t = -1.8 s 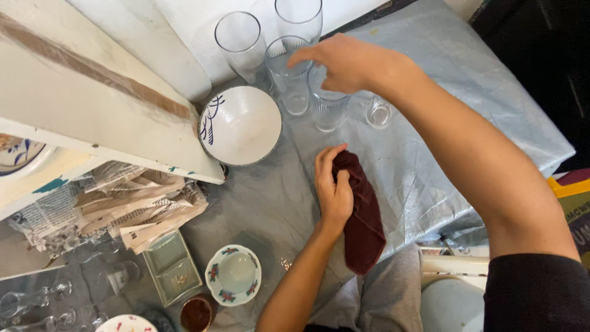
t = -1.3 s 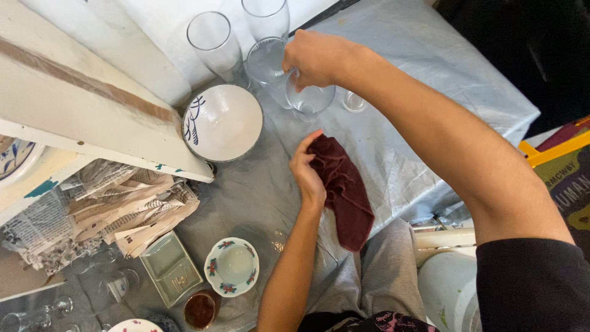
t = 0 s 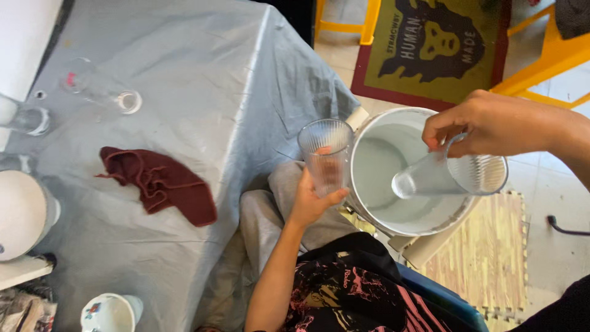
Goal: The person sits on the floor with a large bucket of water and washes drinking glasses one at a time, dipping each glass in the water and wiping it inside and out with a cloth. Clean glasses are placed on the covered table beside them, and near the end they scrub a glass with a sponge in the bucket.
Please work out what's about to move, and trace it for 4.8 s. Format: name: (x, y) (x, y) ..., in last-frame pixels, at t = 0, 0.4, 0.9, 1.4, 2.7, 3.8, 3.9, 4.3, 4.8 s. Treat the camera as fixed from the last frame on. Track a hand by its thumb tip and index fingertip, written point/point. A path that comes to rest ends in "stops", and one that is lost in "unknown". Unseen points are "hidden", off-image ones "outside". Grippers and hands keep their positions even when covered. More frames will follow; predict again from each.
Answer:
ribbed clear drinking glass: (325, 156) (330, 171) (327, 180) (317, 190) (331, 190) (402, 162) (407, 164) (412, 170) hidden
ribbed clear drinking glass: (451, 174) (431, 165) (407, 170) hidden hidden hidden hidden hidden hidden
left hand: (346, 194)/(328, 153) (351, 201)/(332, 167) (347, 209)/(327, 174) (338, 215)/(319, 183) (348, 220)/(331, 186) (419, 187)/(389, 160) (421, 191)/(391, 169) (419, 208)/(396, 208) (398, 216)/(390, 219)
right hand: (444, 157)/(432, 147) (429, 153)/(426, 154) (395, 159)/(390, 156) (380, 162)/(377, 159) (385, 153)/(382, 147) (428, 137)/(406, 143) (451, 145)/(418, 141) (409, 184)/(408, 151) (378, 190)/(383, 155)

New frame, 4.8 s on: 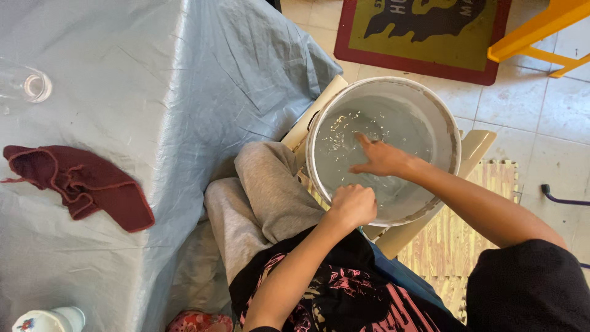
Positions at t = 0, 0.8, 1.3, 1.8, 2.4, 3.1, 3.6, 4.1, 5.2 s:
clear glass with red logo: (17, 81) (17, 81) (17, 81) (17, 81) (17, 81) (367, 144) (348, 147) hidden hidden
left hand: (371, 202)/(363, 205) (371, 204)/(365, 205) (380, 190)/(379, 180) (232, 79)/(218, 60) (3, 46)/outside (368, 146)/(351, 131) (330, 149)/(336, 129) (333, 152)/(338, 139) (351, 164)/(354, 148)
right hand: (351, 173)/(359, 132) (338, 160)/(353, 144) (353, 148)/(352, 123) (385, 139)/(387, 134) (385, 147)/(377, 136) (367, 170)/(372, 121) (344, 164)/(358, 124) (333, 160)/(332, 157) (387, 143)/(386, 138)

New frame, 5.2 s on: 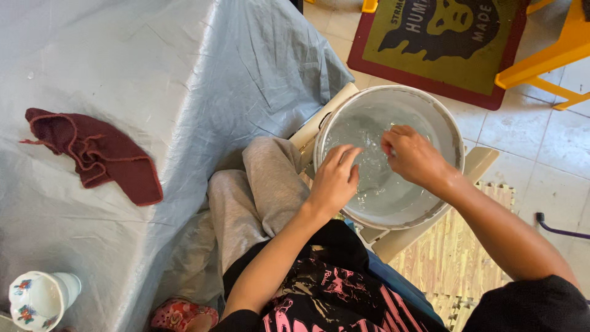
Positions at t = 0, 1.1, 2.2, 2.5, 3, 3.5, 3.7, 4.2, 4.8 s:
small floral bowl: (41, 300) (41, 300) (41, 300) (41, 300) (19, 259) (89, 208) (141, 186) (294, 160) (380, 154)
pale green divided rectangular dish: outside outside outside outside outside outside (4, 316) (17, 323) (65, 257)
small brown cup: outside outside outside outside (42, 306) (72, 298) (80, 297) (70, 326) (94, 305)
left hand: (354, 170)/(359, 155) (212, 128)/(200, 110) (228, 111)/(218, 94) (120, 151)/(97, 139) (6, 319)/outside (38, 303)/(5, 300) (43, 303)/(33, 301) (64, 331)/(58, 325) (93, 293)/(91, 290)
right hand: (391, 155)/(390, 150) (419, 139)/(414, 125) (272, 79)/(259, 21) (189, 75)/(189, 63) (34, 271)/outside (107, 217)/(63, 228) (161, 199)/(119, 205) (306, 187)/(286, 175) (378, 173)/(381, 163)

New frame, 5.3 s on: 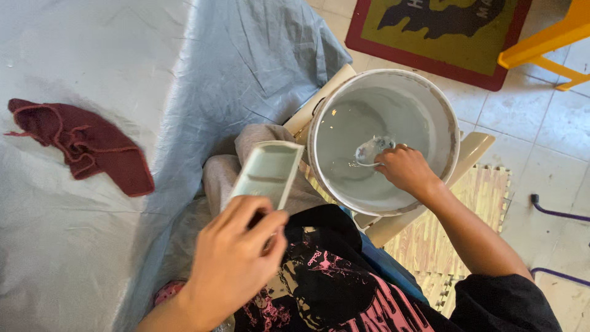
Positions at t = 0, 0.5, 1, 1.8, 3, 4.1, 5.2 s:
pale green divided rectangular dish: (267, 178) (361, 147) (365, 145) hidden hidden hidden hidden
left hand: (279, 232)/(279, 220) (368, 188)/(378, 178) (369, 172)/(375, 168) (358, 149)/(361, 127) (353, 176)/(350, 161) (363, 136)/(367, 130) (374, 157)/(383, 136)
right hand: (379, 170)/(378, 165) (377, 173)/(381, 173) (378, 170)/(377, 170) (367, 151)/(362, 141) (360, 139)/(361, 139) (391, 134)/(389, 128) (422, 171)/(408, 147)

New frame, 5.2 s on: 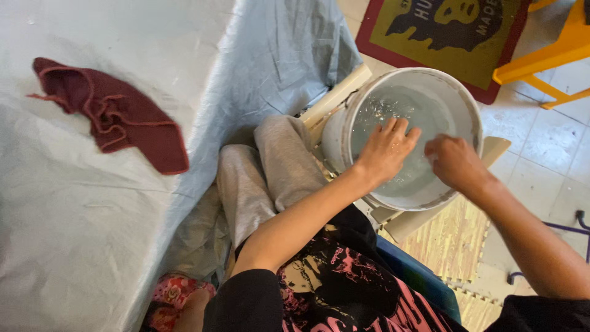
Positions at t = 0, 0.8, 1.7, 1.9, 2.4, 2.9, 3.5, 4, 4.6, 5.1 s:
white saucer with colorful motifs: hidden outside outside outside outside (11, 263) (53, 222) (42, 224) (53, 214) (212, 121)
stemmed glass with blue label: hidden outside outside outside outside outside outside outside outside (71, 229)
left hand: (398, 156)/(410, 136) (300, 87)/(313, 46) (53, 197)/outside outside outside (45, 278)/outside outside outside outside (134, 223)/(50, 205)
right hand: (436, 172)/(425, 150) (339, 41)/(332, 10) (58, 170)/(36, 164) (3, 287)/outside outside/(18, 318) (30, 241)/(20, 214) (59, 207)/(57, 185) (50, 207)/(53, 187) (63, 195)/(63, 174) (227, 108)/(215, 77)

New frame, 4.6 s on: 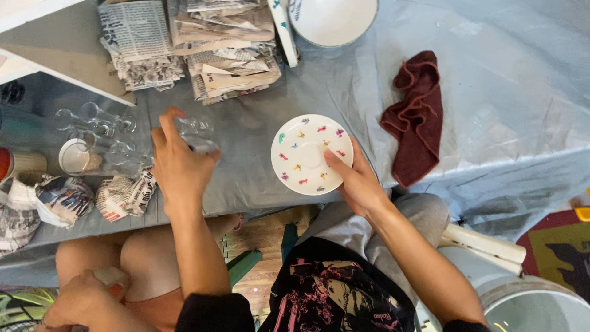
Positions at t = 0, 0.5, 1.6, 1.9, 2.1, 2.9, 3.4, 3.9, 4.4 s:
white saucer with colorful motifs: (312, 154) (457, 233) outside outside outside outside outside stops
stemmed glass with blue label: (196, 136) (379, 229) hidden hidden hidden hidden (469, 315) (471, 327) (470, 330)
left hand: (218, 154)/(177, 113) (376, 243)/(389, 208) outside (475, 323)/(513, 314) (472, 315)/(506, 305) (471, 308)/(473, 292) (498, 315)/(479, 302) (492, 323)/(471, 314) (482, 327)/(466, 307)
right hand: (328, 153)/(330, 133) (477, 241)/(483, 208) outside outside/(522, 330) outside/(507, 318) (477, 321)/(491, 309) (459, 331)/(494, 311) outside/(493, 327) outside

